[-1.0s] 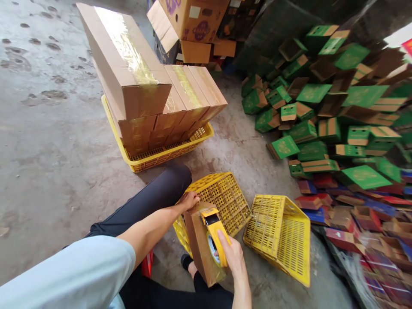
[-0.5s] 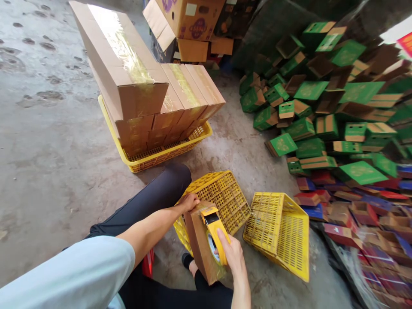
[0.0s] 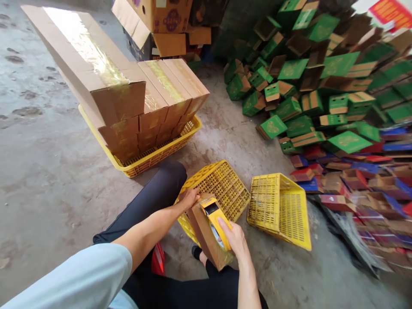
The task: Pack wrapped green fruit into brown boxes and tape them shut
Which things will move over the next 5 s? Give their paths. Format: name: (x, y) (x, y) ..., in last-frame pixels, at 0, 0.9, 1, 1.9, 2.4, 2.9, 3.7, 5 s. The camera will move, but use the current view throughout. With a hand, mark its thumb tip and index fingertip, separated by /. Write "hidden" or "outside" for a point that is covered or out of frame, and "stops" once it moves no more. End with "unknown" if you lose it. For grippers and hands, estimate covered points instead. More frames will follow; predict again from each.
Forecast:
yellow tape dispenser: (218, 222) (215, 227) (213, 226) (217, 235) (228, 241) (230, 246) (232, 254) (236, 264)
small brown cardboard box: (208, 233) (205, 234) (204, 234) (205, 239) (219, 246) (216, 243) (220, 247) (217, 240)
right hand: (219, 218)/(219, 229) (218, 227)/(217, 237) (214, 229)/(215, 236) (214, 234)/(218, 246) (228, 234)/(227, 246) (228, 241)/(228, 249) (232, 246)/(229, 256) (235, 256)/(235, 268)

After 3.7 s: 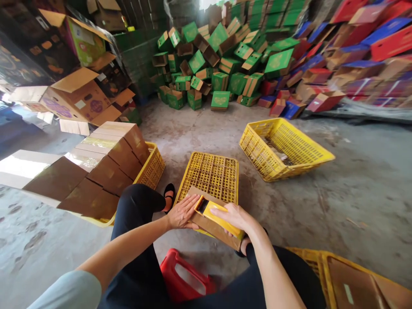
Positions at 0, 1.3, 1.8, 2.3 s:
yellow tape dispenser: (218, 215) (226, 221) (230, 224) (234, 227)
left hand: (198, 232)/(200, 200) (197, 227)/(206, 199) (203, 234)/(212, 206) (208, 235)/(215, 206)
right hand: (210, 208)/(219, 220) (219, 214)/(229, 225) unknown

